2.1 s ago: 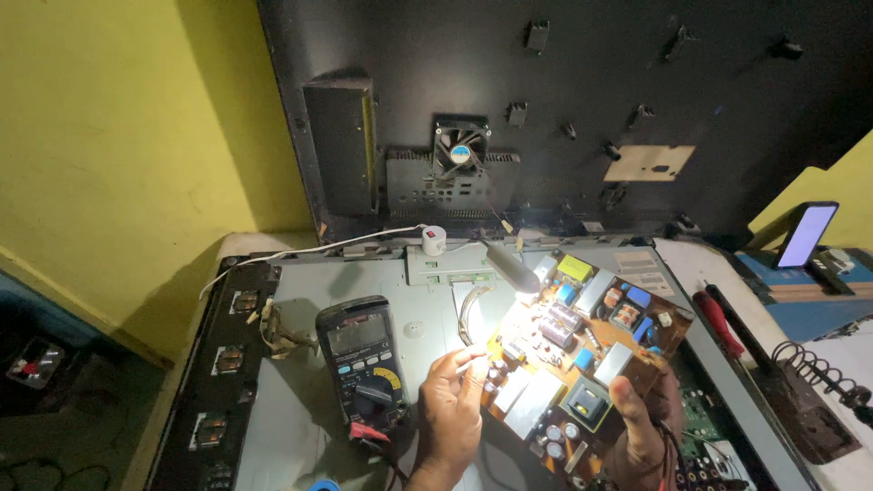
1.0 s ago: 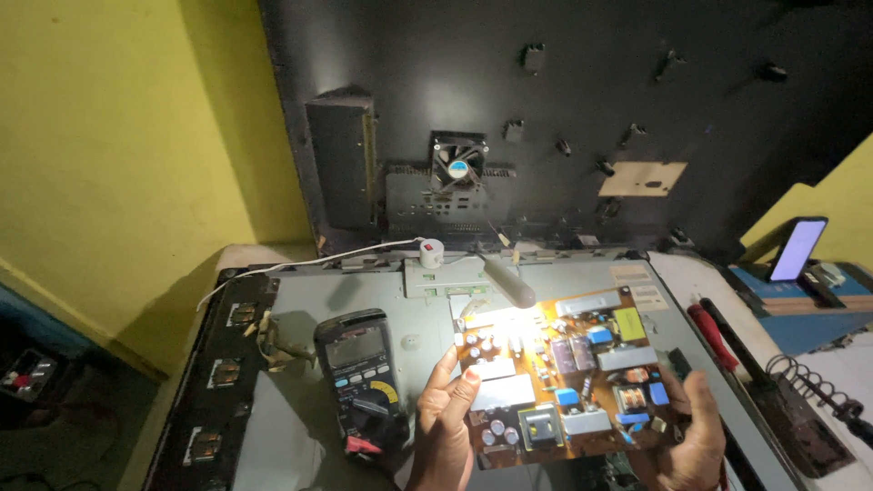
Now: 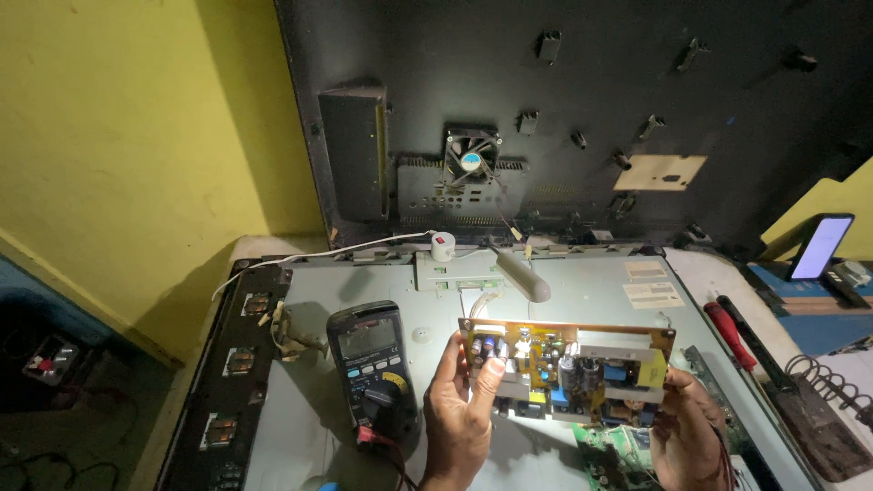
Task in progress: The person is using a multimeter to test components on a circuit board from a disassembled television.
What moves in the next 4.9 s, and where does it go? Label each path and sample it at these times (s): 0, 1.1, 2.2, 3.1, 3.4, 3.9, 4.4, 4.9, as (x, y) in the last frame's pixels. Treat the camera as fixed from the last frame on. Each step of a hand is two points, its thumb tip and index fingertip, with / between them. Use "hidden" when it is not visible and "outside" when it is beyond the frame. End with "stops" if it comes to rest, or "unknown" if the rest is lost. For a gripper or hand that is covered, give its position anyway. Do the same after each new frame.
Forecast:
orange power supply circuit board: (567, 372) (557, 405) (564, 382) (564, 388) (567, 389) (562, 387) stops
red and black multimeter probes: (715, 434) (668, 404) (662, 405) (663, 404) (661, 400) (657, 398) (657, 396) (689, 414)
left hand: (496, 363)/(481, 332) (468, 354)/(479, 384) (530, 388)/(500, 356) (520, 406)/(498, 360) (546, 410)/(502, 369) (533, 403)/(486, 361) (533, 404)/(477, 364) (485, 369)/(472, 340)
right hand: (669, 385)/(655, 372) (633, 367)/(620, 365) (636, 363)/(634, 364) (633, 361)/(632, 361) (633, 361)/(632, 359) (626, 361)/(623, 356) (626, 360)/(620, 356) (646, 371)/(645, 360)

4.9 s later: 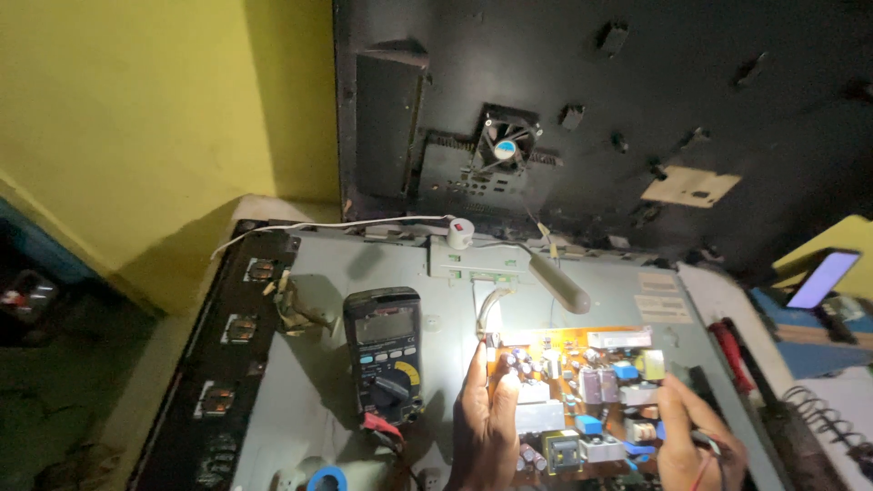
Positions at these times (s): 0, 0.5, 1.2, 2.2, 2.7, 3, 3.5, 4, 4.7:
orange power supply circuit board: (576, 402) (598, 408) (590, 411) (578, 408) (574, 418) (570, 432) (580, 408) (579, 395) (587, 422)
red and black multimeter probes: (704, 441) (708, 453) (713, 468) (696, 441) (685, 437) (679, 432) (775, 489) (709, 449) (711, 457)
left hand: (506, 373)/(489, 338) (504, 382)/(495, 329) (500, 385)/(494, 336) (495, 375)/(489, 345) (494, 375)/(501, 359) (503, 377)/(502, 405) (474, 365)/(512, 354) (477, 373)/(496, 372) (527, 380)/(517, 370)
right hand: (666, 392)/(663, 380) (710, 406)/(712, 389) (692, 400)/(692, 378) (684, 391)/(676, 373) (674, 391)/(664, 374) (666, 391)/(652, 375) (802, 428)/(734, 377) (660, 390)/(642, 383) (661, 397)/(630, 387)

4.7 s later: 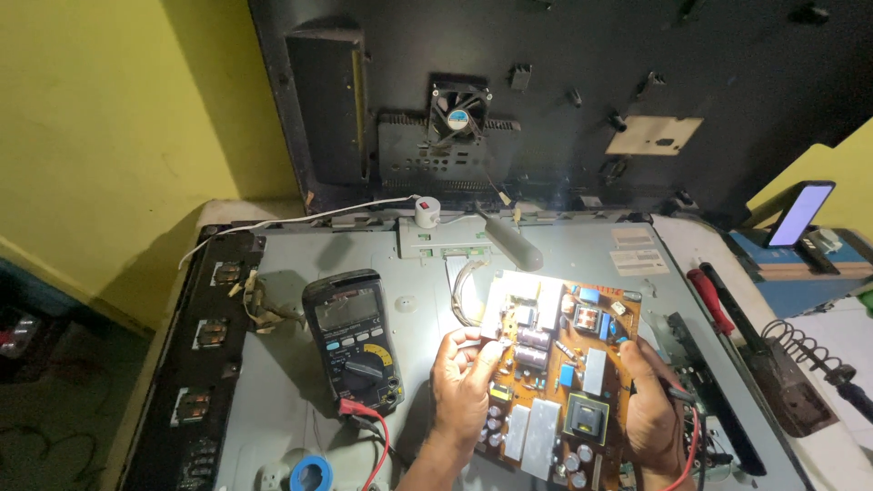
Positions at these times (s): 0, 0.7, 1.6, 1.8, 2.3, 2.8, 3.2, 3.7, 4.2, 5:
orange power supply circuit board: (559, 379) (562, 381) (570, 386) (572, 387) (575, 384) (575, 373) (571, 345) (562, 341) stops
red and black multimeter probes: (681, 397) (693, 410) (694, 380) (692, 376) (696, 382) (702, 387) (697, 402) (679, 396) (683, 398) (695, 410)
left hand: (497, 345)/(487, 338) (499, 355)/(488, 341) (522, 373)/(495, 338) (529, 376)/(498, 340) (517, 359)/(496, 339) (511, 376)/(532, 361) (497, 349)/(499, 325) (502, 356)/(487, 308) (506, 358)/(495, 311) (487, 350)/(495, 315)
right hand: (629, 345)/(600, 340) (639, 355)/(606, 340) (636, 332)/(607, 331) (633, 331)/(611, 340) (631, 332)/(608, 351) (637, 337)/(607, 334) (634, 370)/(643, 340) (636, 326)/(597, 296) (637, 328)/(602, 297) (654, 348)/(636, 305)

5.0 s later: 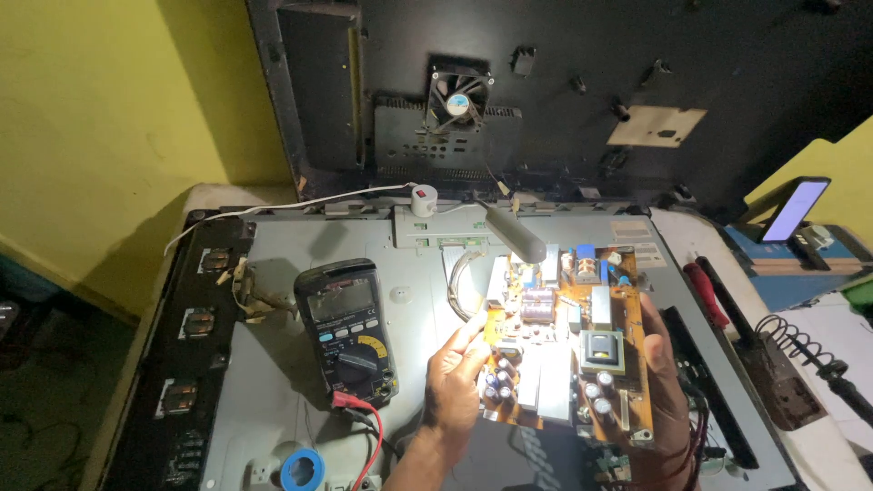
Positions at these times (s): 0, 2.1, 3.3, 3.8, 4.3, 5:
orange power supply circuit board: (563, 341) (539, 344) (534, 341) (546, 343) (548, 344) (550, 353)
red and black multimeter probes: (696, 406) (673, 391) (670, 393) (677, 398) (675, 384) (681, 384)
right hand: (656, 344)/(638, 299) (609, 333)/(588, 300) (617, 329)/(595, 295) (622, 333)/(601, 297) (629, 337)/(604, 300) (638, 343)/(616, 302)

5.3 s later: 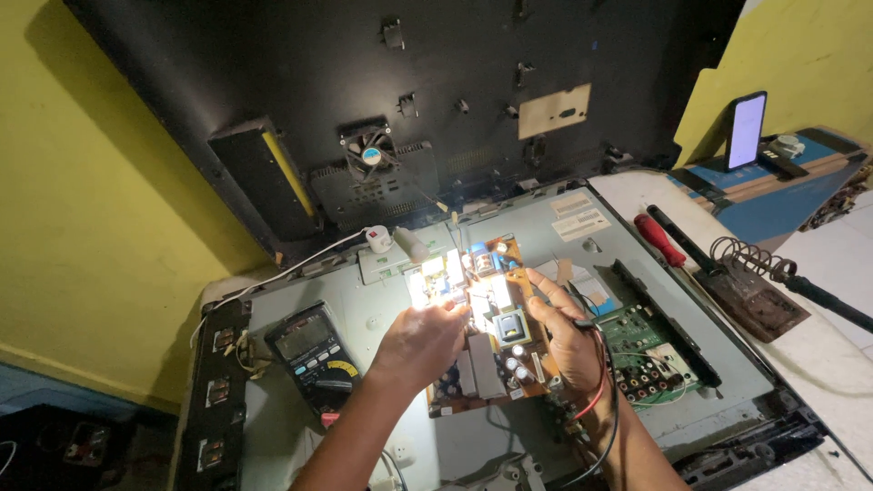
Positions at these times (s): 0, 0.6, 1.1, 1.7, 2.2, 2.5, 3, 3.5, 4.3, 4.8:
red and black multimeter probes: (587, 325) (597, 327) (600, 330) (601, 327) (594, 326) (595, 326) (599, 334) (601, 333) (597, 336) (597, 340)
left hand: (450, 327)/(457, 324) (415, 349)/(427, 337) (414, 354)/(423, 340) (416, 353)/(424, 340) (415, 362)/(423, 335) (416, 364)/(425, 339) (420, 365)/(422, 337) (417, 368)/(422, 337) (419, 359)/(424, 341) (420, 359)/(434, 342)

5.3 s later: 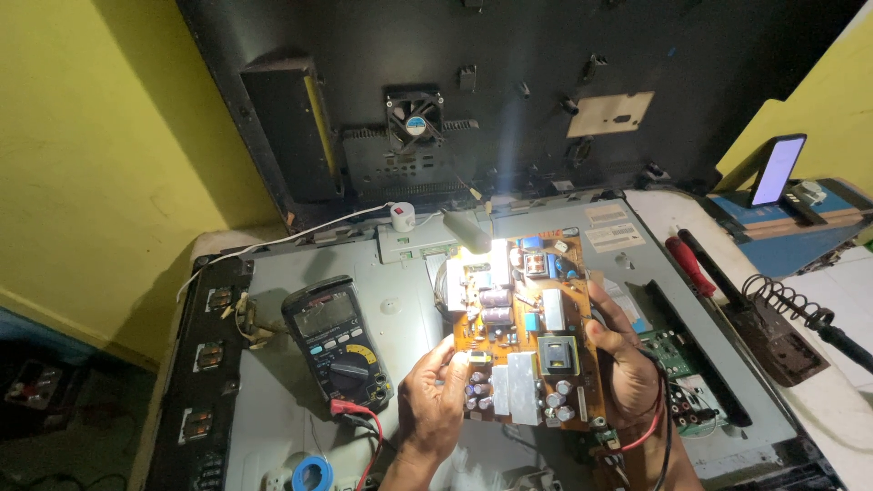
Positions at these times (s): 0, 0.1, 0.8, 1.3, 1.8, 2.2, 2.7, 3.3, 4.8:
orange power supply circuit board: (521, 329) (520, 329) (524, 355) (525, 358) (536, 357) (523, 356) (506, 319) (501, 329) (510, 326)
red and black multimeter probes: (655, 364) (654, 364) (655, 375) (649, 372) (665, 366) (657, 359) (645, 359) (629, 343) (646, 340)
left hand: (462, 358)/(476, 343) (462, 358)/(476, 345) (486, 351)/(447, 323) (491, 344)/(443, 309) (482, 351)/(473, 319) (465, 341)/(477, 334) (466, 345)/(464, 327) (479, 361)/(484, 367) (460, 368)/(485, 358)
right hand: (591, 328)/(588, 290) (591, 328)/(587, 290) (585, 333)/(550, 291) (587, 357)/(558, 304) (606, 339)/(578, 298) (615, 296)/(558, 289) (573, 336)/(562, 307) (570, 323)/(555, 294) (585, 324)/(570, 290)

